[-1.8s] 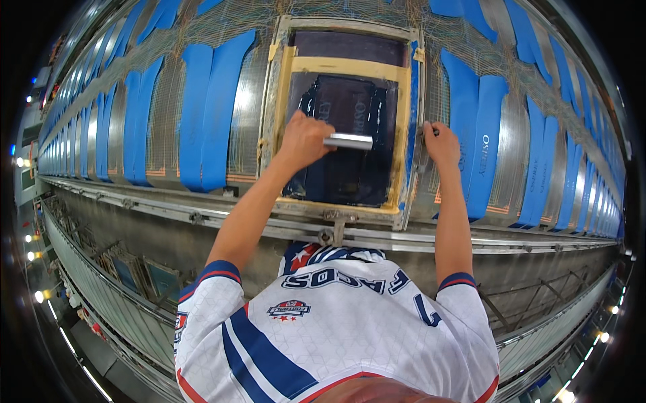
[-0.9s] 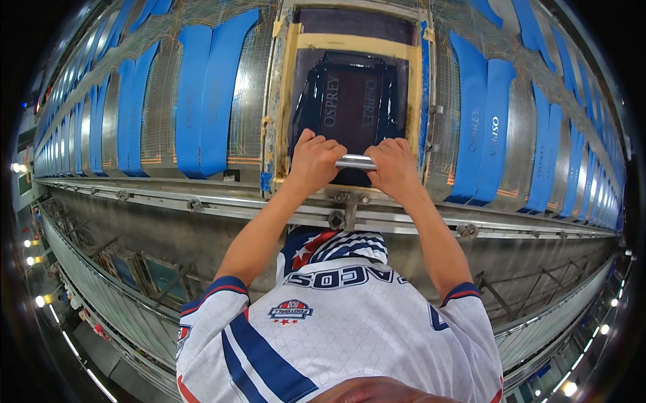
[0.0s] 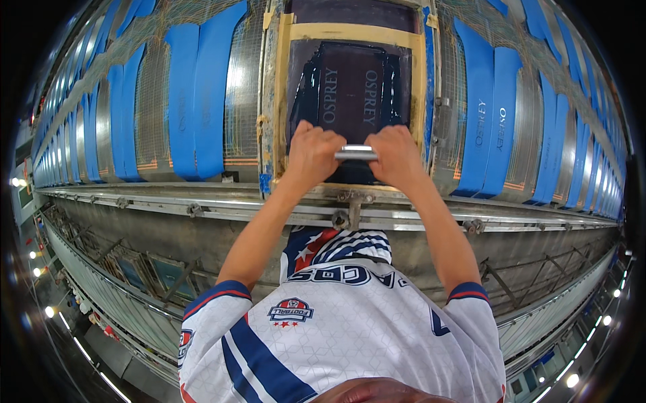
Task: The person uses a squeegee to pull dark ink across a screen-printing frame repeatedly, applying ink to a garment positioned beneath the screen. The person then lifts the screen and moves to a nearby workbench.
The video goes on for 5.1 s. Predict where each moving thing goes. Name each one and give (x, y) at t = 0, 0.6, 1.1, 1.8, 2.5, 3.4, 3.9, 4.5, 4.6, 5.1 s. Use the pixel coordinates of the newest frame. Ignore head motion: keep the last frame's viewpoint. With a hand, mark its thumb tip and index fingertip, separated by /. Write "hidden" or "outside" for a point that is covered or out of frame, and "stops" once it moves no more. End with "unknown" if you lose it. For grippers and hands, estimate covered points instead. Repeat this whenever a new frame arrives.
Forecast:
metal-handled squeegee: (353, 153) (363, 48) (359, 123) (350, 157) (208, 164) (214, 83) (211, 117) (213, 85) (212, 131) (214, 80)
screen-printing frame with yellow tape: (350, 91) (350, 91) (350, 91) (346, 89) (210, 97) (201, 96) stops
left hand: (343, 147)/(340, 145) (352, 59)/(346, 50) (347, 123)/(343, 118) (327, 158)/(332, 150) (202, 168)/(197, 161) (208, 93)/(201, 87) (204, 123)/(198, 116) (207, 95)/(200, 91) (205, 131)/(200, 127) (209, 93)/(203, 84)
right hand: (373, 153)/(372, 144) (375, 60)/(380, 53) (374, 129)/(377, 120) (451, 83)/(452, 93) (292, 70)/(302, 75) (227, 91)/(230, 84) (224, 123)/(224, 113) (223, 91)/(226, 83) (225, 131)/(223, 123) (224, 87)/(226, 79)

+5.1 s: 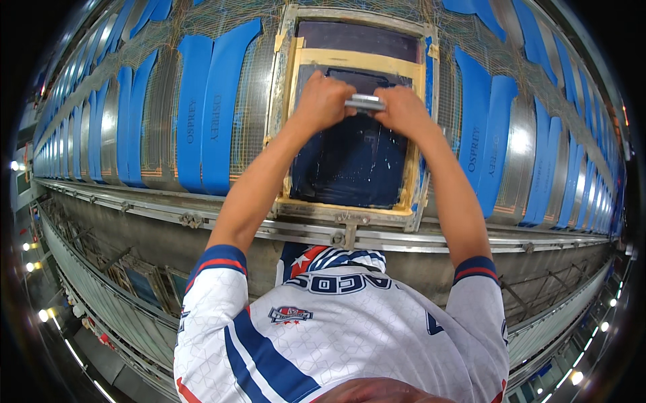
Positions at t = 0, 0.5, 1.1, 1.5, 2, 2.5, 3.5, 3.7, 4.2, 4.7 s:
metal-handled squeegee: (362, 103) (365, 102) (362, 182) (318, 169) (216, 180) (218, 105) (221, 98) (226, 70) (214, 165) (225, 76)
screen-printing frame with yellow tape: (354, 115) (354, 115) (354, 116) (312, 104) (221, 111) stops
left hand: (351, 114)/(348, 103) (354, 112)/(351, 102) (342, 182)/(354, 164) (299, 175)/(298, 168) (209, 184)/(205, 177) (210, 117)/(206, 108) (214, 110)/(210, 101) (220, 82)/(217, 72) (207, 163)/(203, 158) (217, 88)/(215, 79)
right hand: (375, 115)/(379, 107) (376, 115)/(381, 109) (450, 120)/(454, 125) (416, 103)/(417, 112) (306, 92)/(314, 101) (280, 90)/(301, 81) (235, 108)/(236, 96) (235, 79)/(240, 67) (231, 166)/(225, 154) (234, 84)/(239, 74)

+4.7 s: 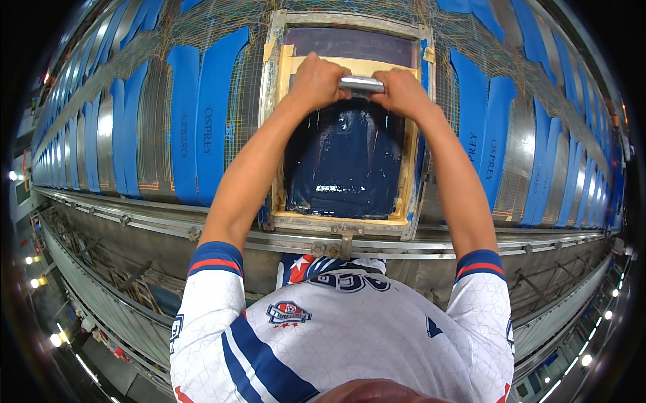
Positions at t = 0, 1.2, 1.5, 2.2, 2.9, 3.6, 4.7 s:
metal-handled squeegee: (359, 85) (350, 178) (306, 170) (215, 197) (212, 90) (216, 102) (216, 102)
screen-printing frame with yellow tape: (346, 125) (347, 114) (311, 105) (219, 121) (202, 125) stops
left hand: (348, 96)/(345, 84) (341, 185)/(337, 177) (298, 180)/(292, 172) (210, 200)/(203, 193) (209, 101)/(203, 94) (210, 112)/(205, 105) (209, 115)/(204, 108)
right hand: (371, 97)/(375, 86) (438, 112)/(442, 117) (411, 99)/(416, 102) (299, 100)/(310, 103) (219, 98)/(229, 88) (227, 110)/(231, 99) (227, 111)/(232, 100)

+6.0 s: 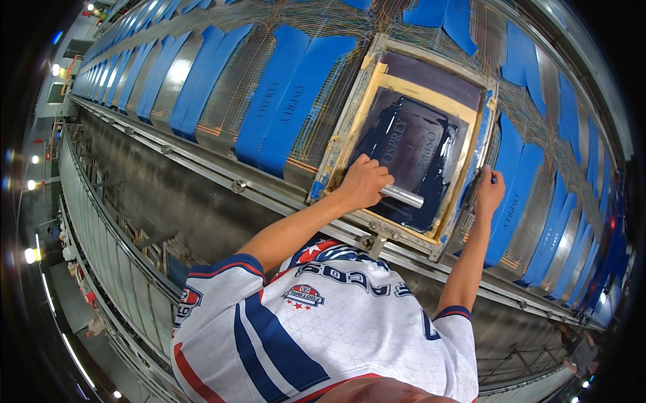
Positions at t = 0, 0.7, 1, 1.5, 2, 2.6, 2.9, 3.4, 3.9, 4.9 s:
metal-handled squeegee: (398, 193) (264, 145) (277, 140) (311, 65) (277, 139) (318, 64) (282, 134) (314, 69) (309, 82) (233, 116)
screen-printing frame with yellow tape: (410, 143) (296, 92) (302, 96) (294, 94) (294, 94) (294, 94) (294, 94) (294, 94) (294, 94) (254, 77)
left hand: (380, 194)/(385, 186) (259, 149)/(254, 142) (268, 143)/(266, 132) (303, 73)/(299, 66) (271, 139)/(267, 132) (307, 73)/(304, 65) (275, 132)/(272, 124) (302, 79)/(299, 70) (298, 92)/(295, 83) (225, 122)/(224, 115)
right hand: (485, 166)/(483, 173) (369, 102)/(373, 108) (375, 109)/(381, 116) (314, 71)/(327, 70) (291, 145)/(292, 139) (324, 76)/(332, 70) (297, 140)/(298, 132) (319, 82)/(328, 76) (313, 93)/(320, 88) (317, 83)/(322, 91)

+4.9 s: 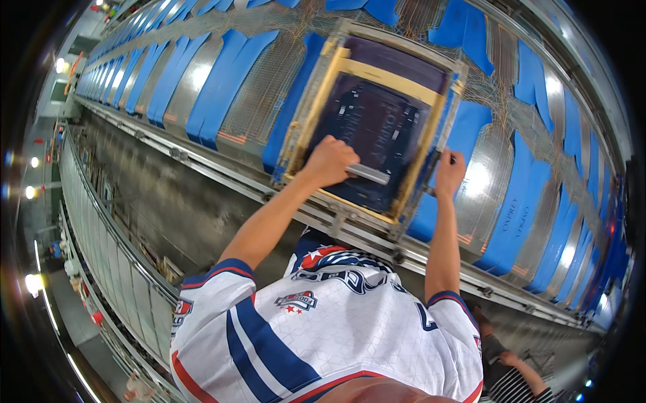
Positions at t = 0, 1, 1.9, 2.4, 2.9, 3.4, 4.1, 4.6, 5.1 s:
metal-handled squeegee: (363, 171) (329, 86) (322, 106) (330, 94) (316, 121) (336, 81) (302, 159) (244, 130) (208, 136)
screen-printing frame with yellow tape: (371, 123) (314, 110) (314, 110) (314, 110) (314, 110) (314, 110) (321, 114) (268, 92) (234, 89)
left hand: (351, 176)/(351, 168) (317, 95)/(313, 86) (314, 111)/(309, 103) (319, 101)/(317, 96) (307, 123)/(303, 117) (326, 89)/(323, 82) (288, 155)/(294, 149) (237, 131)/(236, 126) (201, 138)/(200, 132)
right hand: (446, 149)/(446, 155) (344, 85)/(355, 85) (328, 116)/(335, 111) (336, 105)/(340, 100) (323, 129)/(328, 123) (340, 91)/(347, 87) (397, 127)/(407, 135) (332, 99)/(336, 107) (285, 86)/(286, 96)

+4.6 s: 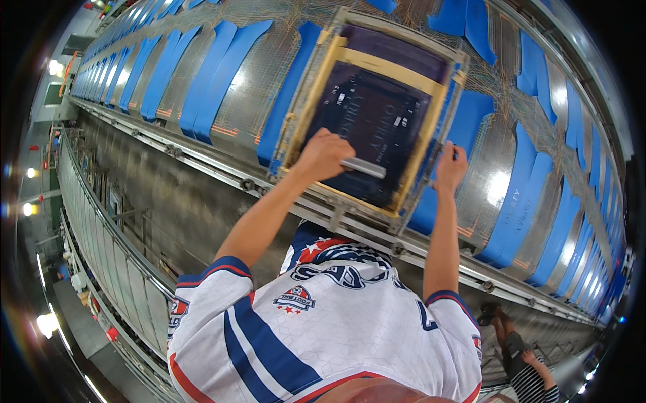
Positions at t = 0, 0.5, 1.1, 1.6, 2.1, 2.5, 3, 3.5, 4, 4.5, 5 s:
metal-handled squeegee: (358, 165) (299, 164) (330, 82) (322, 109) (333, 82) (335, 79) (314, 120) (339, 72) (304, 149) (299, 150) (209, 114)
screen-printing frame with yellow tape: (371, 116) (324, 102) (316, 100) (316, 100) (316, 100) (316, 100) (316, 100) (316, 100) (316, 100) (331, 109) (239, 82)
left hand: (346, 165)/(348, 159) (288, 165)/(287, 157) (320, 87)/(316, 77) (312, 111)/(308, 105) (322, 89)/(319, 81) (325, 87)/(321, 80) (305, 121)/(303, 113) (330, 79)/(326, 70) (291, 148)/(293, 140) (281, 147)/(287, 141) (205, 117)/(202, 112)
right hand: (449, 142)/(447, 149) (402, 118)/(400, 127) (368, 85)/(379, 83) (331, 119)/(335, 114) (338, 93)/(347, 89) (342, 92)/(346, 88) (323, 128)/(329, 123) (346, 84)/(351, 81) (314, 143)/(327, 129) (411, 115)/(413, 124) (286, 76)/(291, 84)

